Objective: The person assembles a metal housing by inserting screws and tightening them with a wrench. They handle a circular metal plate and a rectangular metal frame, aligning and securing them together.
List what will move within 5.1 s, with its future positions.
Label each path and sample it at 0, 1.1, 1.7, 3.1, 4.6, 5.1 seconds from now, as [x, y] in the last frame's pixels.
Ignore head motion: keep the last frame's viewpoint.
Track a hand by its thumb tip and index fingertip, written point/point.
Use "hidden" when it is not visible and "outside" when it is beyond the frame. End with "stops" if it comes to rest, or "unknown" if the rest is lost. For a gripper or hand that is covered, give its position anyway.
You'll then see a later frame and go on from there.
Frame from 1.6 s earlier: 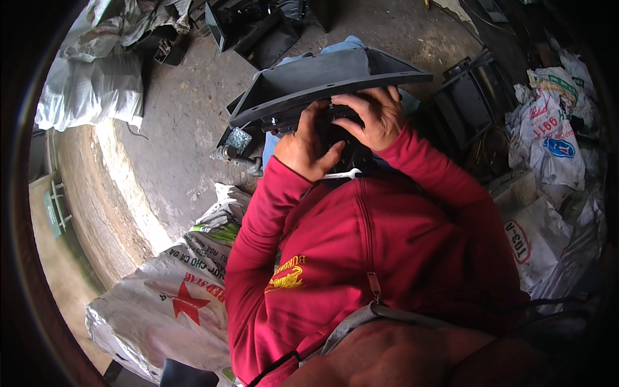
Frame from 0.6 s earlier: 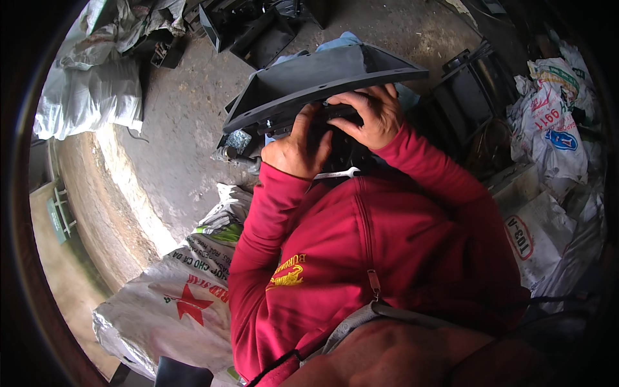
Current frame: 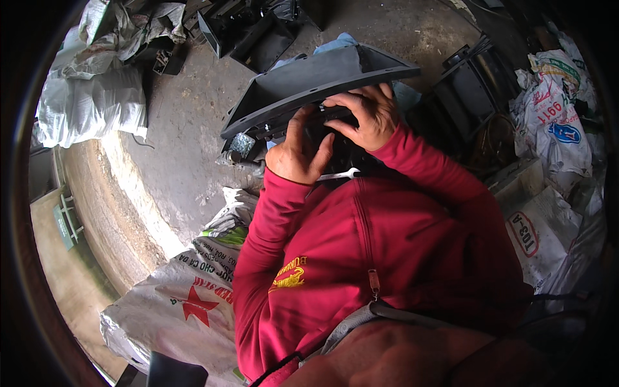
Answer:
right hand: [332, 122]/[327, 95] [330, 123]/[326, 95] [330, 125]/[325, 100] [335, 122]/[331, 97] [338, 122]/[337, 98] [358, 114]/[343, 100]

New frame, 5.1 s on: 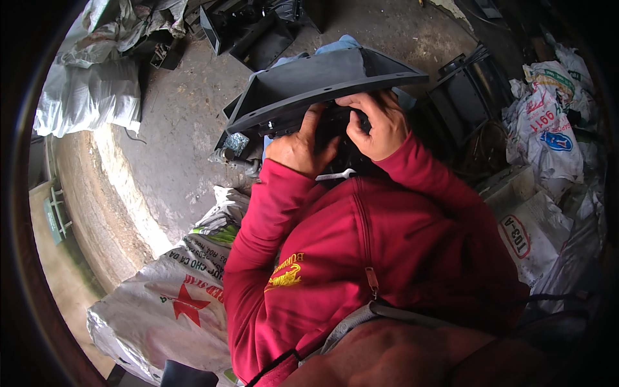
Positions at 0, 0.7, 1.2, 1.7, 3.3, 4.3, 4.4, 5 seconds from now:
left hand: [332, 142]/[318, 103] [338, 141]/[318, 103] [332, 138]/[315, 107] [331, 139]/[313, 106] [331, 145]/[315, 111] [332, 140]/[321, 104] [325, 141]/[312, 109] [311, 138]/[306, 110]
right hand: [359, 114]/[346, 99] [352, 114]/[341, 100] [337, 125]/[335, 101] [336, 125]/[332, 99] [336, 127]/[329, 104] [335, 122]/[341, 97] stops

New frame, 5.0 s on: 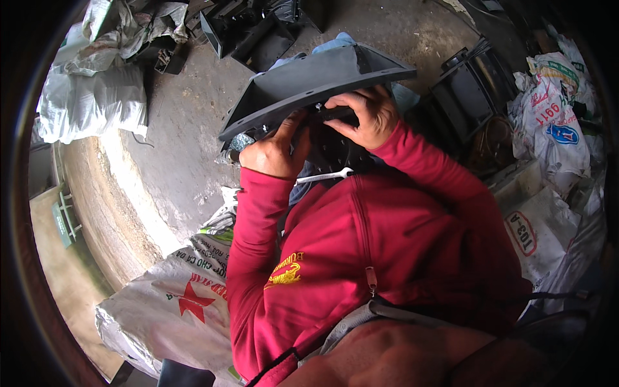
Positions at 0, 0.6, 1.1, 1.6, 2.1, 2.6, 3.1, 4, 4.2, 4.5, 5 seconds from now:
dark flared horn-shaped housing: [316, 94] [314, 92] [319, 90] [312, 87] [313, 87] [311, 87] [314, 88] [310, 88] [305, 87] [313, 93] [310, 93]
silver combination wrench: [321, 177] [321, 177] [325, 173] [290, 161] [267, 132] [297, 135] [296, 128] [278, 133] [304, 137] [353, 112] [308, 138]
left hand: [310, 138]/[303, 110] [320, 131]/[310, 106] [321, 179]/[314, 168] [281, 164]/[286, 149] [270, 132]/[271, 121] [309, 119]/[302, 112] [309, 113]/[308, 107] [292, 120]/[294, 112] [309, 122]/[302, 109] [332, 115]/[326, 108] [317, 118]/[314, 111]
right hand: [332, 122]/[331, 95] [331, 116]/[330, 89] [331, 115]/[323, 95] [325, 117]/[317, 97] [329, 115]/[323, 89] [328, 116]/[329, 87] [325, 116]/[329, 88] [322, 119]/[325, 95] [322, 118]/[322, 95] [334, 109]/[332, 93] [326, 116]/[329, 97]

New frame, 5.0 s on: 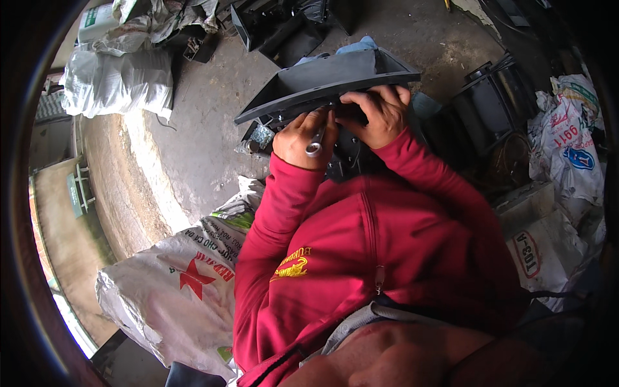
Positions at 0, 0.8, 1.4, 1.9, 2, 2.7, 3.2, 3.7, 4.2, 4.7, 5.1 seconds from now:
silver combination wrench: [318, 134] [295, 136] [315, 137] [296, 139] [319, 138] [286, 136] [323, 137] [287, 134] [323, 133] [328, 136] [279, 132]
left hand: [331, 117]/[329, 110] [318, 116]/[318, 108] [331, 115]/[331, 109] [318, 118]/[314, 111] [332, 119]/[327, 109] [310, 113]/[316, 111] [334, 117]/[328, 111] [313, 114]/[319, 111] [332, 117]/[328, 113] [336, 118]/[332, 112] [306, 113]/[311, 110]
right hand: [342, 116]/[344, 98] [337, 118]/[343, 98] [341, 117]/[347, 94] [341, 118]/[350, 101] [343, 118]/[351, 100] [338, 119]/[350, 103] [340, 118]/[352, 100] [339, 120]/[349, 104] [340, 118]/[350, 100] [344, 117]/[355, 105] [342, 118]/[355, 103]

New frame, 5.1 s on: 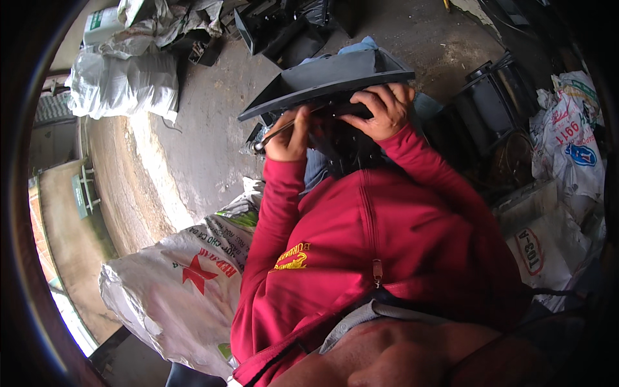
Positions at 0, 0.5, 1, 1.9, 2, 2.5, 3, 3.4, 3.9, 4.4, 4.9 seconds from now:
dark flared horn-shaped housing: [326, 92] [328, 86] [326, 90] [316, 106] [316, 106] [333, 58] [350, 80] [322, 95] [323, 95] [342, 97] [341, 99]
silver combination wrench: [280, 130] [341, 126] [312, 129] [286, 159] [224, 161] [265, 101] [228, 82] [256, 101] [219, 120] [278, 131] [288, 135]
left hand: [307, 111]/[312, 108] [340, 115]/[336, 107] [325, 108]/[319, 116] [296, 129]/[301, 119] [238, 134]/[256, 121] [270, 97]/[263, 84] [266, 73]/[252, 68] [286, 102]/[273, 90] [232, 111]/[236, 117] [279, 134]/[281, 136] [285, 143]/[279, 143]
right hand: [342, 116]/[354, 101] [362, 115]/[425, 70] [363, 109]/[383, 57] [385, 109]/[393, 34] [339, 104]/[323, 43] [418, 11]/outside [418, 31]/[396, 30] [425, 61]/[420, 59] [343, 108]/[336, 89] [365, 115]/[359, 95] [357, 117]/[358, 96]

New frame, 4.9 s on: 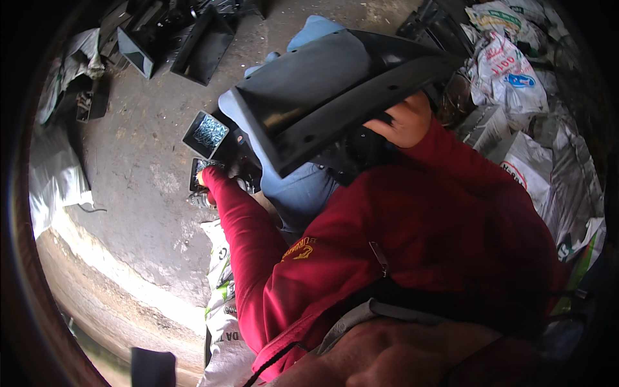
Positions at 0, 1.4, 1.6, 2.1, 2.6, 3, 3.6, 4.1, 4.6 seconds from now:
dark flared horn-shaped housing: [334, 108] [331, 112] [327, 113] [334, 107] [338, 102] [337, 102] [341, 108] [346, 116] [347, 111]
silver combination wrench: [206, 166] [309, 168] [321, 146] [314, 127] [320, 128] [317, 131] [337, 175] [346, 171] [349, 167]
left hand: [209, 177]/[202, 180] [310, 155]/[305, 143] [326, 129]/[317, 113] [321, 129]/[303, 117] [322, 130]/[308, 110] [318, 132]/[307, 114] [326, 152]/[339, 126] [335, 154]/[333, 121] [341, 152]/[334, 124]
right hand: [358, 122]/[358, 99] [341, 134]/[339, 114] [338, 138]/[333, 117] [342, 134]/[347, 102] [344, 131]/[349, 99] [341, 136]/[347, 105] [345, 136]/[354, 109] [357, 131]/[362, 111] [355, 133]/[360, 110]

